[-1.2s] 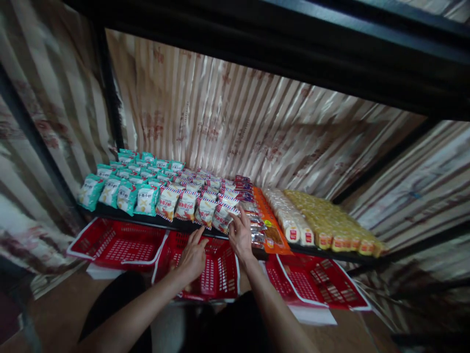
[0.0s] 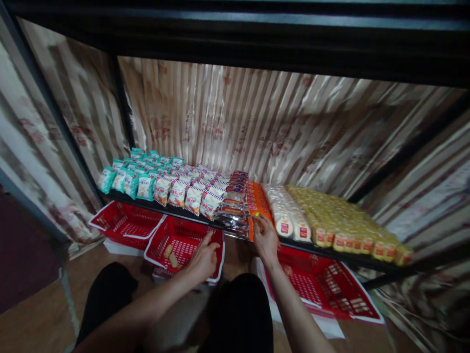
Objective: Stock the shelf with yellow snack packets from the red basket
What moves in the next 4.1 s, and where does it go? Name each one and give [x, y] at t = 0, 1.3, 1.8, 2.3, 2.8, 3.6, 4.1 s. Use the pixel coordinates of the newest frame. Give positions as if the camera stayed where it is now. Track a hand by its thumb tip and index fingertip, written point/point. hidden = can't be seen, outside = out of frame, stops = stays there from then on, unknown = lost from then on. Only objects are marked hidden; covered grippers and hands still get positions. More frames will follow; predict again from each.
left hand: [211, 255]/[220, 247] [245, 218]/[241, 202] [244, 219]/[243, 204] [243, 218]/[242, 203] [240, 220]/[244, 214] [200, 251]/[200, 252] [149, 279]/[154, 281]
right hand: [256, 224]/[252, 218] [231, 188]/[233, 184] [234, 193]/[232, 191] [235, 190]/[237, 185] [236, 190]/[234, 188] [206, 215]/[207, 209] [182, 255]/[190, 250]

